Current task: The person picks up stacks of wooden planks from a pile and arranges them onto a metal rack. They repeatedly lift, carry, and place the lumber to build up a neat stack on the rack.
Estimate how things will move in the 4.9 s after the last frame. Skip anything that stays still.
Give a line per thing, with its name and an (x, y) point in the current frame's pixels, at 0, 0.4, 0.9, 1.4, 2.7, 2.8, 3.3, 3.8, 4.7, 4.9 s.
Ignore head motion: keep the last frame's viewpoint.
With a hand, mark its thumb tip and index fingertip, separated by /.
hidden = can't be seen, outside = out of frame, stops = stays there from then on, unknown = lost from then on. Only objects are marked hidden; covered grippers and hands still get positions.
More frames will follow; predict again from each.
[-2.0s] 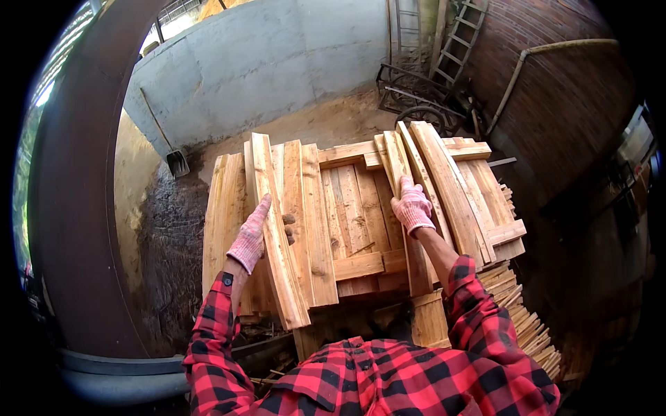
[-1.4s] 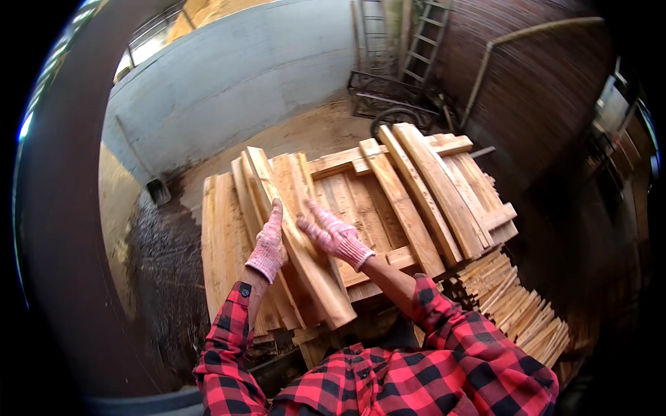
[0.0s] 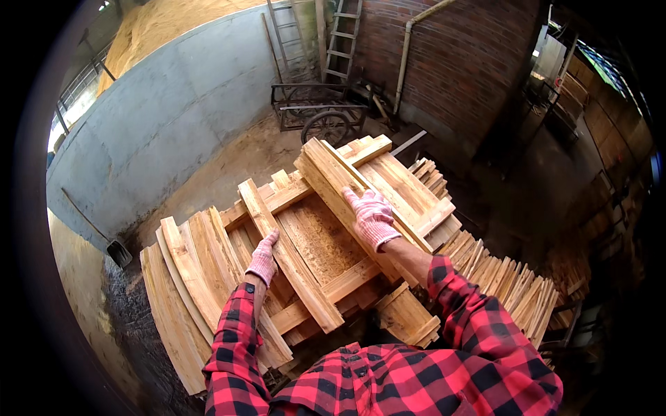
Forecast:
long pale wooden plank: (289, 255) (279, 251) (279, 251) (279, 251) (279, 251) (279, 251) (279, 251) (275, 264) stops
small bunch of flat wooden planks: (356, 210) (352, 211) (350, 212) (363, 201) (367, 215) (352, 217) (323, 229) (309, 242) (300, 254) (300, 254)
left hand: (277, 229)/(281, 231) (299, 216)/(273, 205) (326, 201)/(336, 206) (334, 195)/(341, 200) (338, 194)/(345, 197) (323, 196)/(331, 198) (312, 221)/(284, 215) (170, 314)/(166, 328) (205, 279)/(196, 275) (195, 277)/(185, 266)
right hand: (357, 213)/(358, 193) (387, 189)/(380, 162) (346, 209)/(356, 192) (361, 204)/(373, 177) (377, 205)/(372, 197) (364, 210)/(362, 199) (332, 219)/(328, 217) (316, 236)/(313, 231) (275, 296)/(281, 263) (273, 345)/(268, 317)

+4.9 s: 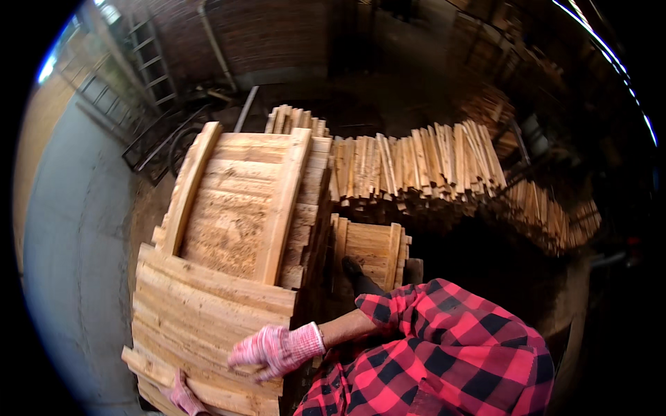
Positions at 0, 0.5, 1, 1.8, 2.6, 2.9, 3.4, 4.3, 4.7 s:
bundle of thick wooden planks: (427, 158) (427, 158) (427, 158) (418, 155) (401, 165) (401, 153) (403, 153) (384, 148) (383, 107)
left hand: (177, 372)/(166, 370) (184, 289)/(148, 294) (385, 190)/(380, 196) (408, 180)/(415, 188) (380, 203)/(382, 209) (386, 176)/(392, 178) (397, 174)/(399, 185) (377, 169)/(379, 176) (398, 152)/(372, 149)
right hand: (258, 383)/(231, 364) (336, 272)/(328, 271) (408, 204)/(405, 209) (419, 185)/(433, 187) (402, 197)/(397, 205) (403, 190)/(396, 196) (406, 184)/(404, 190) (389, 173)/(384, 177) (395, 148)/(383, 155)

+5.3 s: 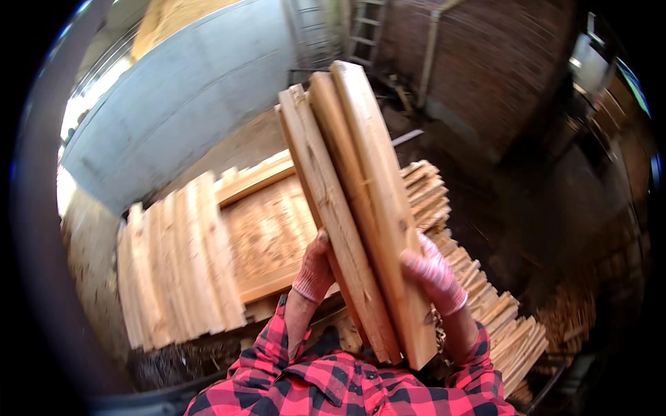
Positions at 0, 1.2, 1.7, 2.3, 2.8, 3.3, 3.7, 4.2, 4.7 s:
bundle of thick wooden planks: (359, 213) (201, 268) (202, 267) (227, 256) (229, 249) (230, 251) (288, 219) (261, 234) (261, 234)
left hand: (318, 237)/(341, 225) (167, 254)/(203, 238) (170, 254)/(199, 240) (201, 246)/(212, 239) (213, 231)/(227, 225) (199, 223)/(230, 226) (262, 221)/(249, 205) (384, 319)/(386, 274) (399, 327)/(398, 322)
right hand: (405, 255)/(391, 221) (241, 237)/(250, 226) (225, 230)/(248, 210) (248, 236)/(261, 211) (223, 249)/(250, 211) (244, 227)/(265, 207) (282, 215)/(290, 201) (361, 271)/(364, 250) (422, 341)/(417, 344)

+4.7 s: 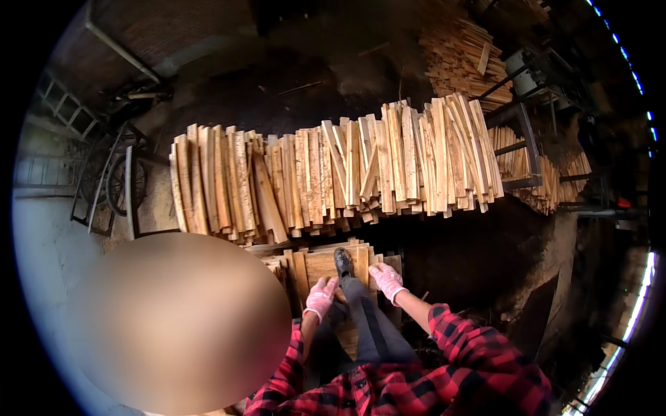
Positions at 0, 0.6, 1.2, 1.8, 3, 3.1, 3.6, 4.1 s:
small bundle of wooden planks: (352, 166) (357, 162) (355, 161) (351, 164) (237, 222) (196, 248) outside outside
left hand: (338, 286)/(333, 278) (361, 202)/(350, 206) (350, 193)/(350, 201) (358, 220)/(354, 208) (246, 235)/(257, 220) (225, 251)/(233, 233) (174, 408)/(172, 384) outside
right hand: (370, 267)/(372, 269) (365, 185)/(381, 183) (358, 194)/(375, 186) (349, 204)/(366, 199) (297, 292)/(304, 221) (272, 296)/(272, 224) outside/(179, 389) outside/(167, 397)

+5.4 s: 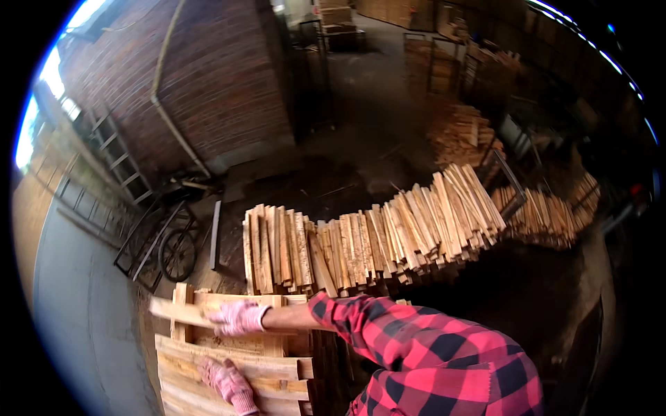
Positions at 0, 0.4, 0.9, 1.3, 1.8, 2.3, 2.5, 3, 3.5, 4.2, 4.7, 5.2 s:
small bundle of wooden planks: (231, 328) (230, 351) hidden hidden hidden hidden hidden hidden hidden hidden hidden hidden
large bundle of mixed wooden planks: (471, 203) (471, 203) (471, 203) (471, 203) (471, 203) (478, 203) (476, 211) (465, 216) (453, 218) (433, 219) (406, 195) (348, 204)
left hand: (223, 362)/(202, 361) (234, 343)/(212, 334) (346, 268)/(342, 263) (367, 257)/(366, 258) (426, 215)/(426, 219) (464, 226)/(465, 230) (476, 231)/(476, 236) (460, 223)/(460, 230) (449, 217)/(449, 226) (443, 222)/(434, 221) (408, 210)/(403, 201) (342, 229)/(340, 218)
right hand: (220, 347)/(211, 327) (214, 340)/(209, 324) (407, 277)/(407, 284) (462, 316)/(461, 322) (472, 267)/(470, 274) (487, 217)/(500, 209) (487, 220)/(501, 216) (467, 224)/(478, 230) (469, 218)/(464, 228) (449, 223)/(441, 231) (420, 235)/(435, 222) (381, 241)/(393, 216)

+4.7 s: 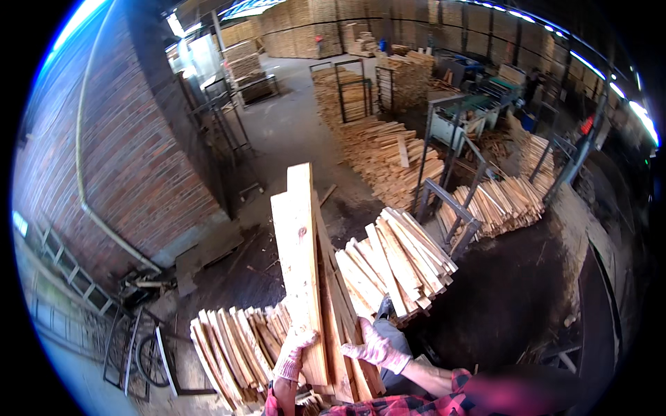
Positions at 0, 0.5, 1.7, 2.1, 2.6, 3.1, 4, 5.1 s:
large bundle of mixed wooden planks: (317, 291) (251, 338) outside hidden hidden outside hidden hidden
left hand: (313, 334)/(309, 314) (247, 378)/(243, 362) unknown
right hand: (341, 348)/(359, 317) (283, 397)/(295, 351) unknown

